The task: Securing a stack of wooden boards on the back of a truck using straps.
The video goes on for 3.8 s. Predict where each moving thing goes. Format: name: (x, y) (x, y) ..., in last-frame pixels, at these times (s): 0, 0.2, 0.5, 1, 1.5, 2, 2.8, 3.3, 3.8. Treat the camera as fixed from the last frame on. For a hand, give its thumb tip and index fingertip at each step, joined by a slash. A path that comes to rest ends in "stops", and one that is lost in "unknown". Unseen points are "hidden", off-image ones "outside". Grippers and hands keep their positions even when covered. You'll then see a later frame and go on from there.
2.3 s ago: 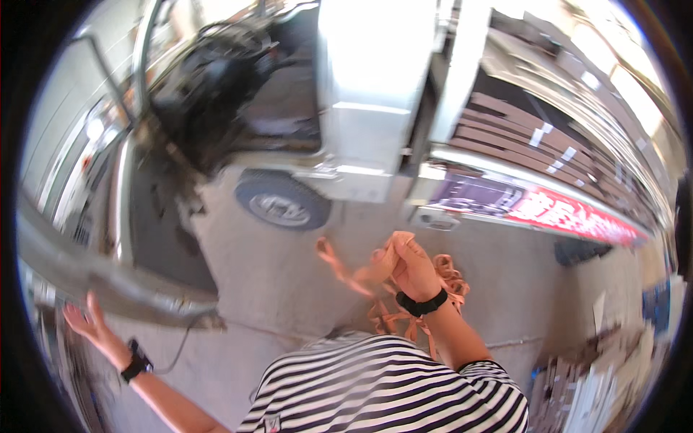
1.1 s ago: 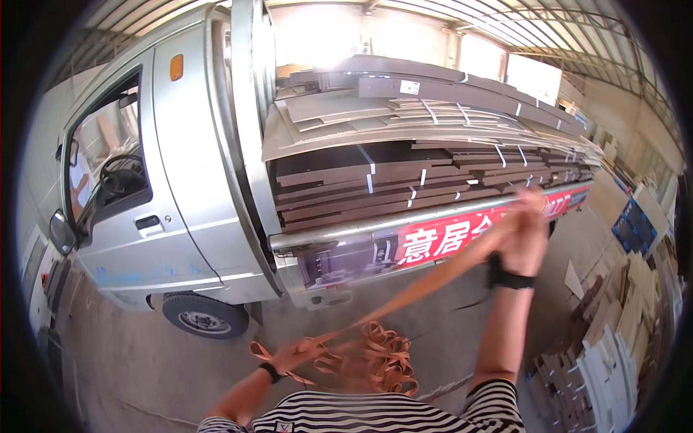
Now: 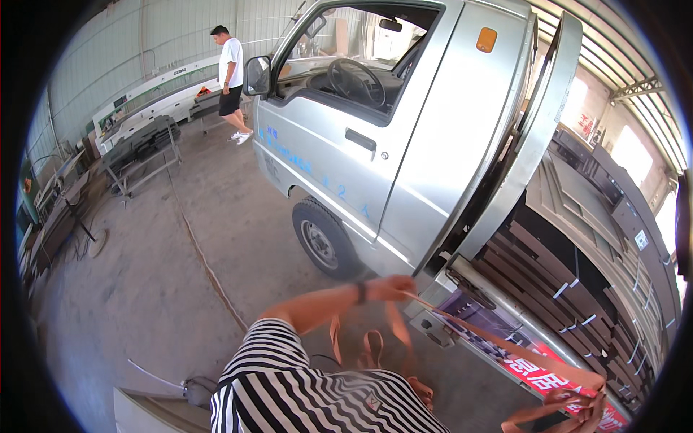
orange tie-down strap: (466, 327) (432, 332) (413, 351) (456, 395) outside outside (619, 303) (591, 308) (601, 308)
left hand: (406, 297)/(413, 289) (348, 280)/(350, 273) (381, 304)/(382, 298) (492, 379)/(495, 369) (572, 410)/(581, 406) (565, 388)/(570, 384) (614, 302)/(625, 285) (575, 347)/(580, 336) (574, 355)/(580, 342)
right hand: (607, 393)/(597, 391) (542, 393)/(530, 394) (498, 402)/(488, 406) (564, 399)/(557, 404) unknown

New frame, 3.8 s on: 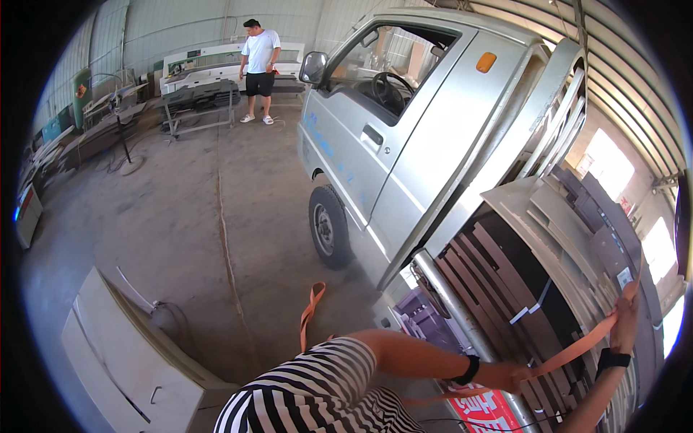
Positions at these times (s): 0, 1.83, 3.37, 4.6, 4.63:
orange tie-down strap: (568, 353) (412, 428) (527, 350) (513, 351) (508, 358)
left hand: (519, 388)/(532, 378) (439, 339)/(446, 332) (522, 357)/(523, 352) (493, 366)/(490, 370) (490, 372)/(486, 378)

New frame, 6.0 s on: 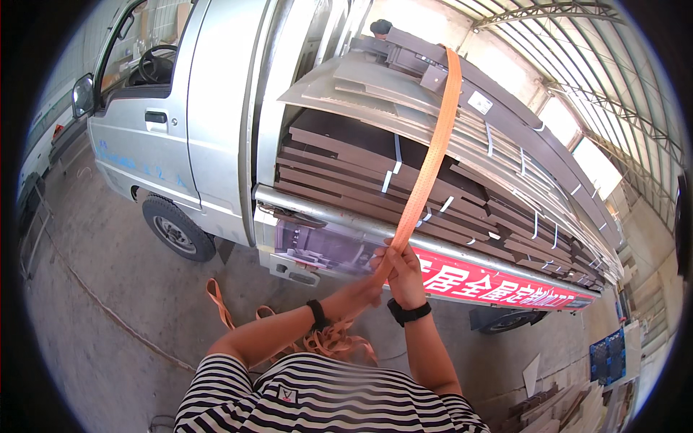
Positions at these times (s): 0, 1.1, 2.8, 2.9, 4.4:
orange tie-down strap: (405, 229) (402, 251) (381, 227) (379, 229) (368, 232)
left hand: (376, 289)/(380, 289) (359, 288)/(357, 301) (345, 256)/(344, 271) (345, 257)/(345, 272) (345, 280)/(341, 292)
right hand: (393, 248)/(388, 239) (441, 189)/(423, 194) (437, 138)/(420, 144) (438, 139)/(420, 146) (351, 239)/(350, 244)

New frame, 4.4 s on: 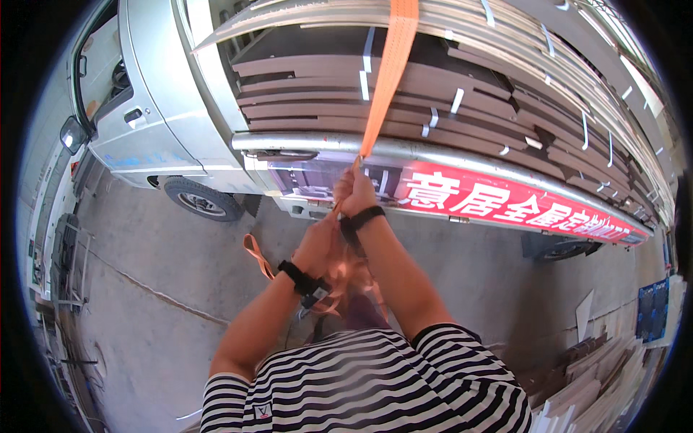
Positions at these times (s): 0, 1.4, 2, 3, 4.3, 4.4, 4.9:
orange tie-down strap: (365, 152) (365, 147) (384, 133) (374, 154) (381, 177) (365, 171) (423, 246)
left hand: (340, 214)/(339, 229) (366, 160)/(359, 140) (378, 118)/(390, 110) (339, 165)/(340, 182) (365, 155)/(385, 165) (368, 172)/(376, 187) (353, 183)/(353, 191)
right hand: (350, 164)/(349, 169) (342, 170)/(342, 177) (393, 111)/(386, 112) (366, 160)/(360, 171) (397, 236)/(400, 240) (392, 255)/(390, 244) (527, 277)/(526, 273)

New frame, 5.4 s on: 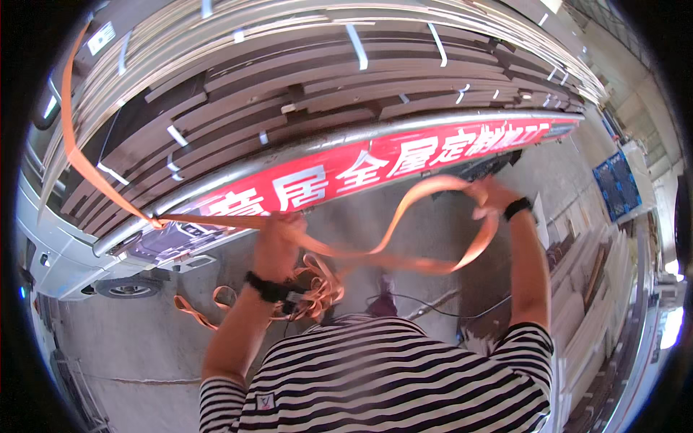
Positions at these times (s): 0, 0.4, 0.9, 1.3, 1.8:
orange tie-down strap: (336, 253) (362, 214) (365, 233) (369, 248) (372, 269)
left hand: (283, 213)/(290, 216) (330, 170)/(338, 175) (341, 164)/(344, 156) (349, 155)/(350, 152) (366, 151)/(371, 159)
right hand: (477, 206)/(470, 181) (374, 197)/(370, 197) (372, 156)/(368, 156) (383, 149)/(377, 153) (372, 181)/(366, 187)

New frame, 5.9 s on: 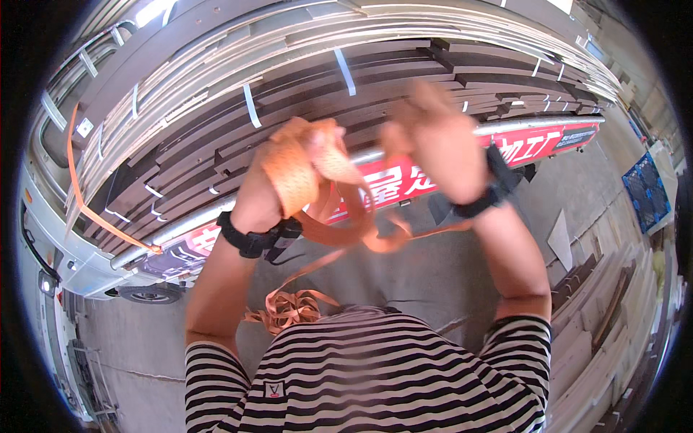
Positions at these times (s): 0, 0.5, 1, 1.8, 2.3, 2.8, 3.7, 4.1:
orange tie-down strap: (325, 195) (284, 193) (300, 194) (311, 172) (268, 68) (412, 100) (402, 101) (397, 93)
left hand: (319, 145)/(326, 134) (210, 166)/(222, 154) (290, 131)/(307, 136) (281, 86)/(305, 78) (268, 9)/(260, 31) (272, 2)/(258, 24) (259, 22)/(238, 33) (255, 22)/(235, 36)
right hand: (411, 128)/(414, 118) (431, 151)/(433, 129) (309, 229)/(301, 214) unknown

